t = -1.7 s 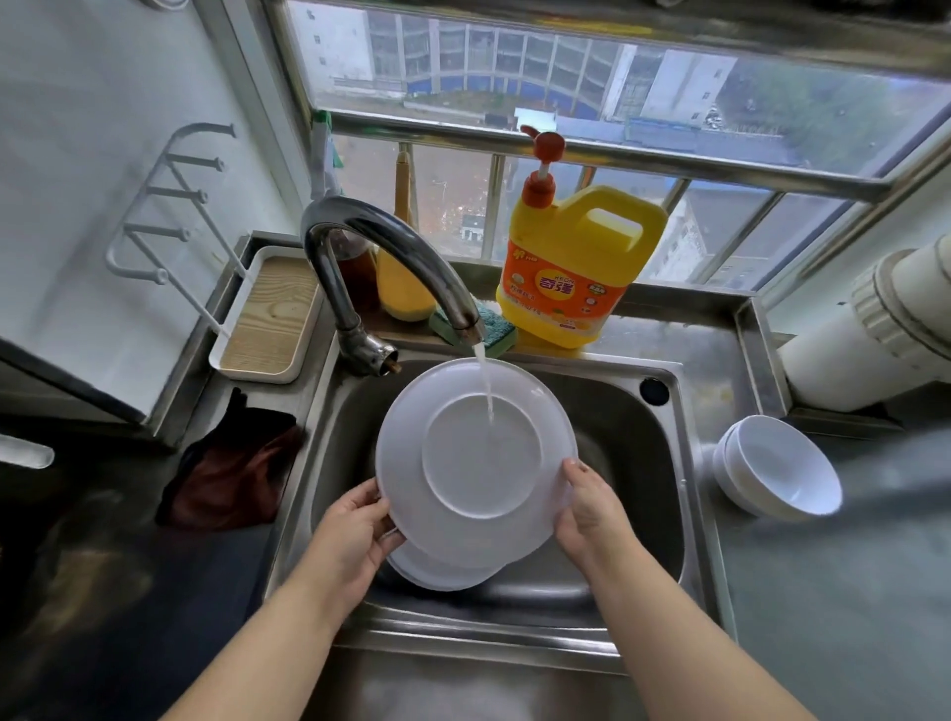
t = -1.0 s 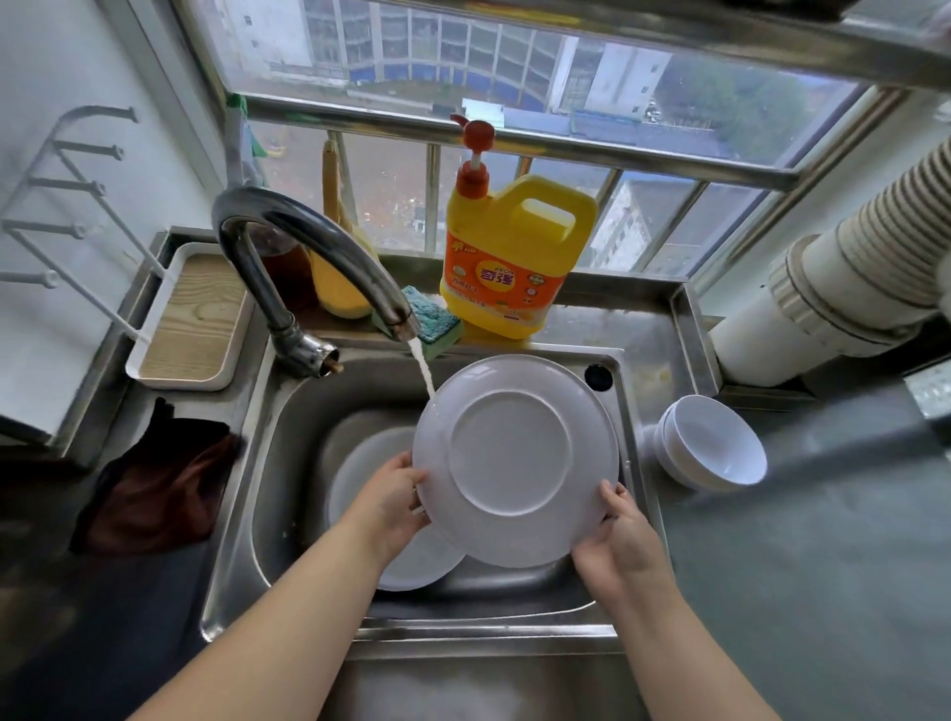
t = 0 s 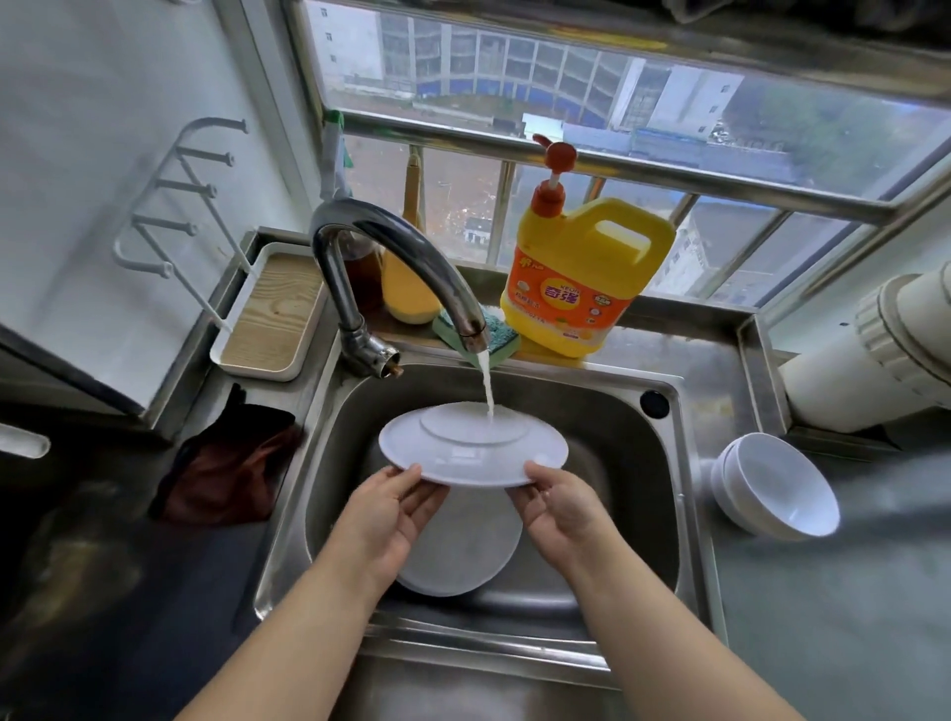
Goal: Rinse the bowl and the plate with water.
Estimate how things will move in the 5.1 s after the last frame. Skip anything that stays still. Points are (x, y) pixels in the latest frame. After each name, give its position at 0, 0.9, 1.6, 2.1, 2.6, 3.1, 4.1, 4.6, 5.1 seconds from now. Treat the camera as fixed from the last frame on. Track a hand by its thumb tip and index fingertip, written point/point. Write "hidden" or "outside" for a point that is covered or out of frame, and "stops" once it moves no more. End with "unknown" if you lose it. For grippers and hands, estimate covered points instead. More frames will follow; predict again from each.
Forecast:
white round plate: (474, 444) (496, 459) (484, 462) (486, 455) (514, 475) (511, 460) (544, 425) (568, 493) (586, 503)
left hand: (423, 466)/(434, 453) (437, 453)/(454, 445) (407, 440)/(427, 434) (409, 458)/(426, 442) (430, 470)/(430, 468) (440, 502)/(443, 481) (457, 447)/(467, 427) (472, 509)/(490, 510) (466, 527)/(466, 517)
right hand: (517, 467)/(508, 456) (505, 483)/(499, 464) (576, 467)/(553, 466) (552, 476)/(539, 469) (541, 495)/(531, 486) (564, 560)/(542, 531) (623, 473)/(613, 461) (659, 508)/(649, 514) (671, 521)/(675, 544)

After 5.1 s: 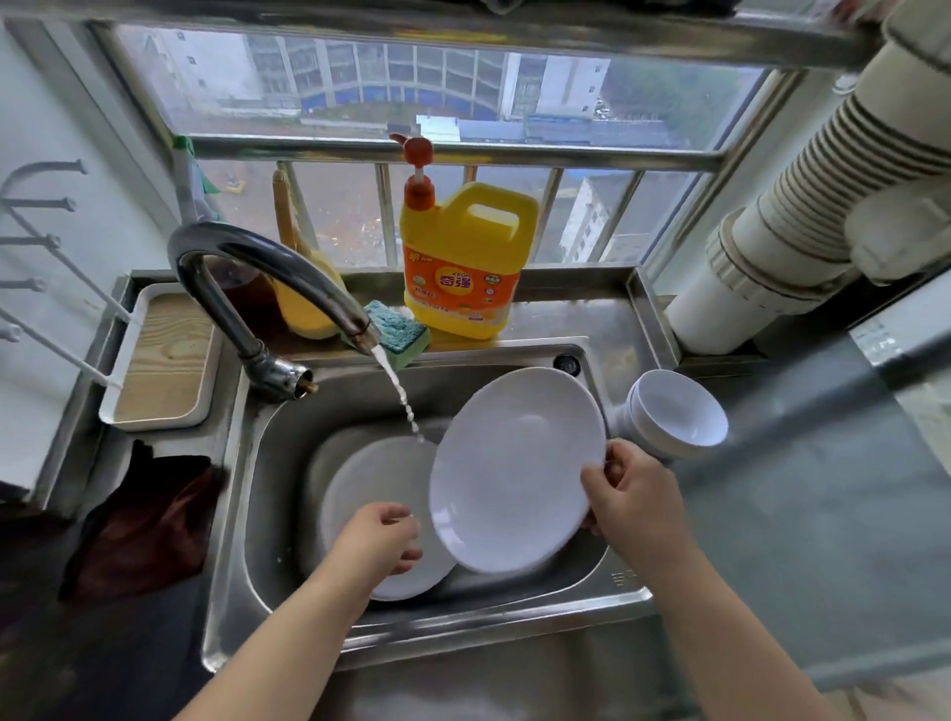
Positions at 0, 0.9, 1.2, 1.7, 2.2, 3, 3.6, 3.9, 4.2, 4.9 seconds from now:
white round plate: (517, 468) (702, 402) stops
white round plate: (391, 513) (391, 513) (391, 513) (391, 513) (391, 513) (406, 511) (430, 513) (428, 471) (449, 458) (431, 465)
left hand: (410, 521)/(410, 512) (485, 456)/(496, 451) (465, 471)/(475, 465) (447, 479)/(458, 475) (347, 519)/(360, 506) (337, 526)/(344, 512) (328, 542)/(328, 533) (345, 504)/(364, 519) (379, 490)/(391, 486) (369, 479)/(374, 463)
right hand: (587, 464)/(594, 483) (770, 459)/(763, 470) (761, 465)/(752, 476) (769, 486)/(732, 500) (466, 503)/(476, 503) (472, 510)/(482, 502) (498, 509)/(491, 514) (495, 484)/(488, 487) (509, 478)/(502, 480) (498, 494)/(488, 470)

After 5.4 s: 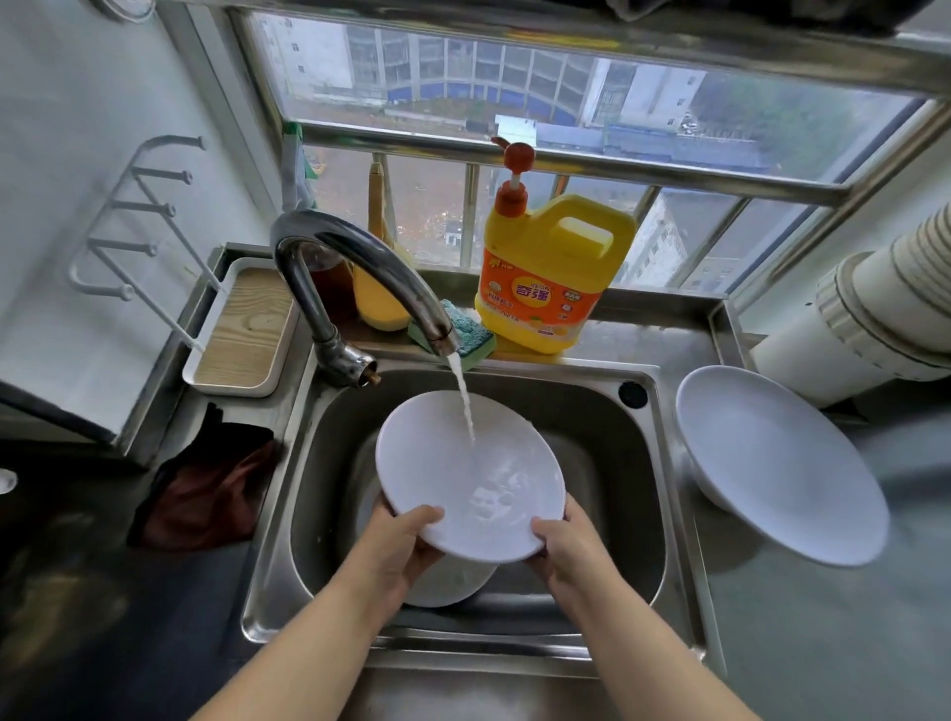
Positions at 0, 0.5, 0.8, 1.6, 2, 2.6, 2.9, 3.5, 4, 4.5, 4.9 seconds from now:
white round plate: (470, 476) (463, 458) (479, 480) (438, 465) (452, 436) (551, 465) (489, 490) (471, 478) (467, 474) (454, 469) (469, 465)
left hand: (442, 508)/(428, 469) (435, 510)/(417, 458) (439, 502)/(428, 483) (380, 522)/(368, 485) (384, 501)/(367, 466) (465, 526)/(468, 498) (399, 530)/(396, 497) (395, 460)/(416, 478) (419, 491)/(429, 486) (391, 495)/(405, 485) (399, 510)/(412, 499)
right hand: (530, 521)/(530, 483) (533, 501)/(539, 486) (541, 523)/(542, 473) (520, 509)/(509, 480) (537, 457)/(540, 441) (634, 486)/(641, 459) (572, 524)/(577, 505) (538, 471)/(520, 457) (560, 500)/(539, 471) (533, 486)/(518, 482) (545, 477)/(532, 468)

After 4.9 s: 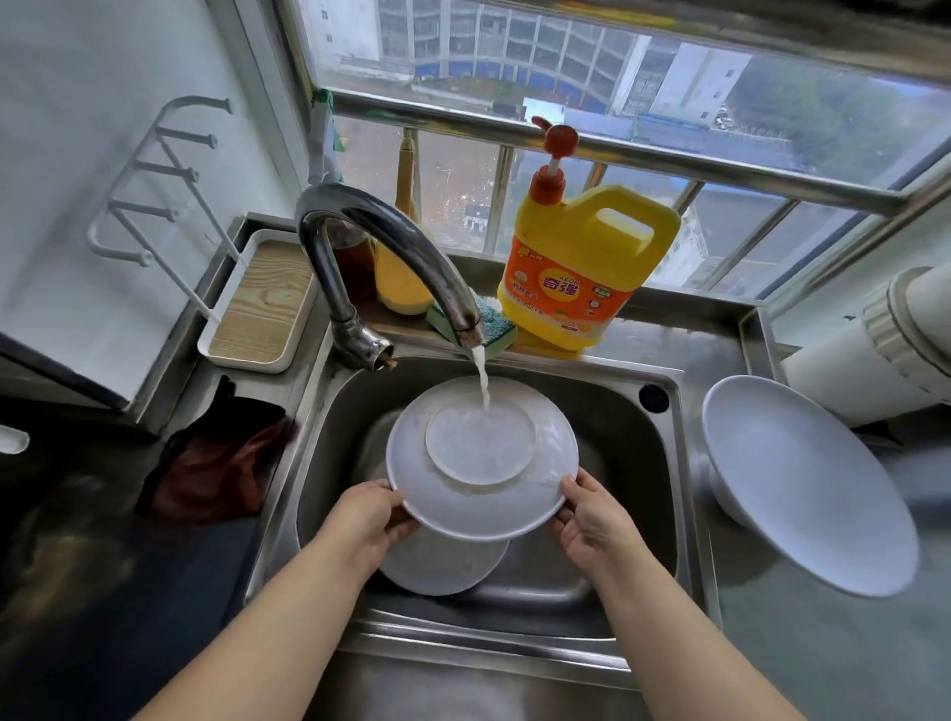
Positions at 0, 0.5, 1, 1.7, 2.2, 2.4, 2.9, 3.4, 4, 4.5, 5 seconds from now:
white round plate: (481, 458) (525, 472) (484, 422) (432, 476) (510, 506) (526, 507) (501, 451) (511, 448) (496, 447) (482, 449) (484, 446)
left hand: (407, 499)/(422, 489) (443, 528)/(453, 519) (400, 460)/(412, 449) (359, 521)/(372, 511) (419, 556)/(431, 562) (429, 544)/(446, 552) (440, 479)/(449, 461) (449, 449)/(463, 436) (448, 456)/(462, 443) (424, 455)/(440, 442) (423, 455)/(436, 440)
right hand: (558, 477)/(546, 466) (606, 508)/(594, 489) (546, 487)/(541, 466) (524, 512)/(502, 496) (614, 522)/(594, 507) (614, 517)/(592, 505) (509, 489)/(524, 464) (535, 478)/(531, 456) (506, 481)/(509, 459) (517, 487)/(518, 465) (520, 484)/(518, 464)

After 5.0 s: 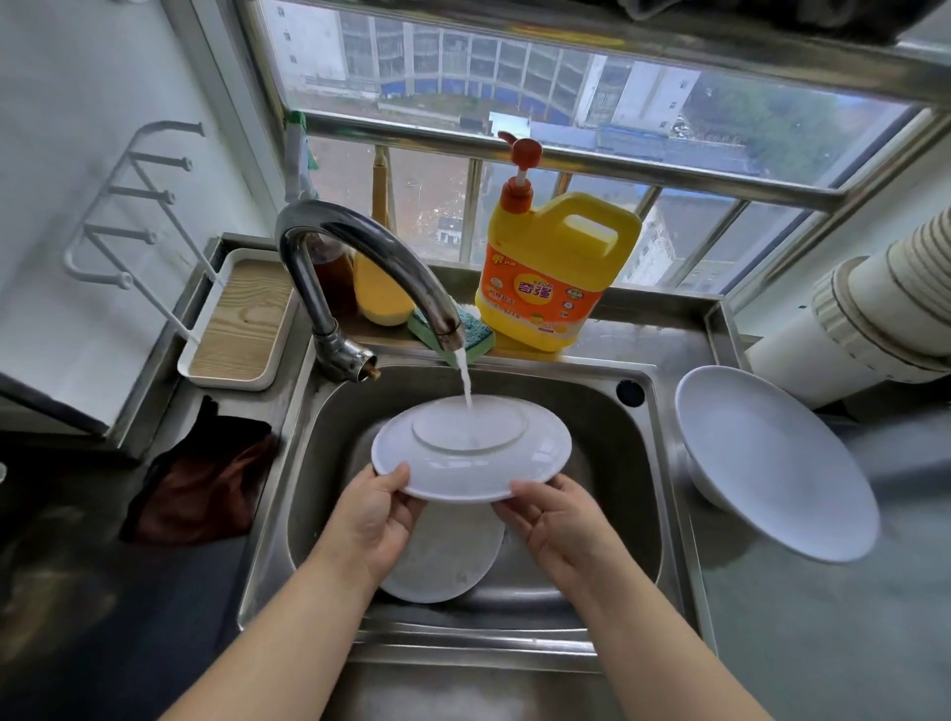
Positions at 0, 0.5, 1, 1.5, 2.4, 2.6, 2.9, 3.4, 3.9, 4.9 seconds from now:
white round plate: (471, 447) (506, 465) (489, 486) (491, 486) (526, 426) (486, 406) (425, 393) (495, 484) (583, 481) (759, 453)
left hand: (411, 460)/(423, 444) (413, 493)/(407, 484) (407, 513)/(415, 515) (403, 505)/(413, 502) (427, 490)/(425, 476) (388, 474)/(382, 454) (335, 459)/(331, 441) (404, 528)/(400, 546) (452, 511)/(453, 514) (514, 508)/(519, 515)
right hand: (507, 481)/(504, 462) (510, 490)/(512, 495) (541, 563)/(523, 531) (584, 520)/(582, 517) (607, 476)/(611, 479) (552, 452)/(556, 446) (489, 443)/(491, 430) (581, 489)/(578, 485) (638, 531)/(643, 510) (868, 524)/(846, 537)

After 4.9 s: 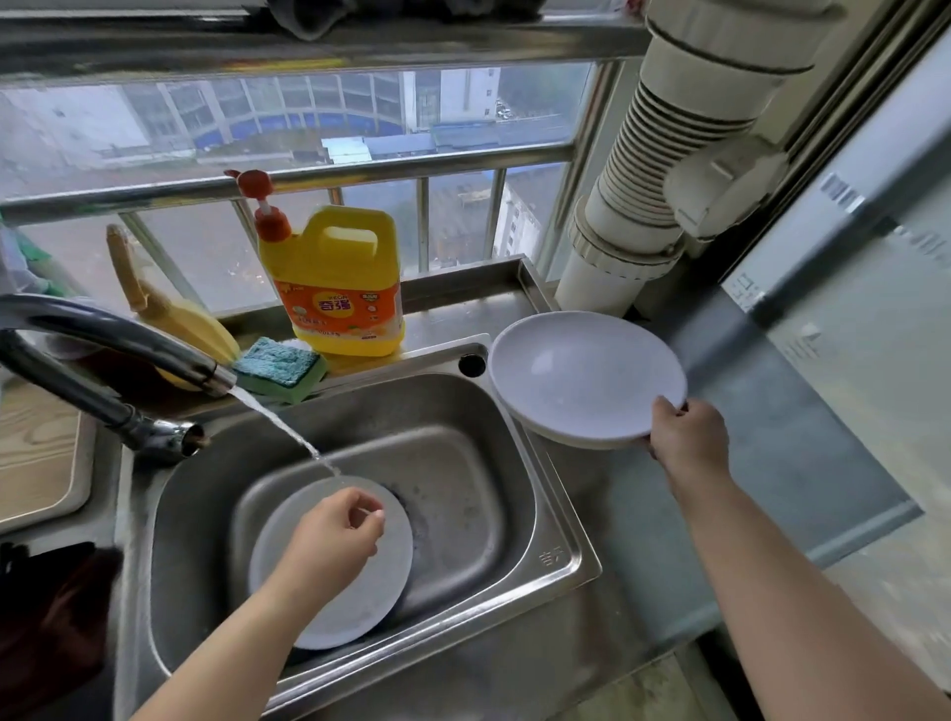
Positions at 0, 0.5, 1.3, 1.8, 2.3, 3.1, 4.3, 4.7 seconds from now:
white round plate: (331, 562) (331, 562) (338, 554) (337, 532) (370, 470) (282, 462) (385, 473) (340, 427)
left hand: (377, 512)/(382, 516) (372, 511)/(377, 517) (248, 580)/(255, 574) (247, 579)/(252, 575) (299, 545)/(316, 540) (201, 546)/(199, 530) (319, 567)/(333, 561) (267, 511)/(268, 501)
right hand: (656, 400)/(649, 416) (618, 387)/(623, 389) (398, 546)/(414, 553) (408, 504)/(402, 515) (437, 472)/(441, 462) (366, 492)/(364, 481) (456, 486)/(458, 489) (421, 463)/(422, 450)

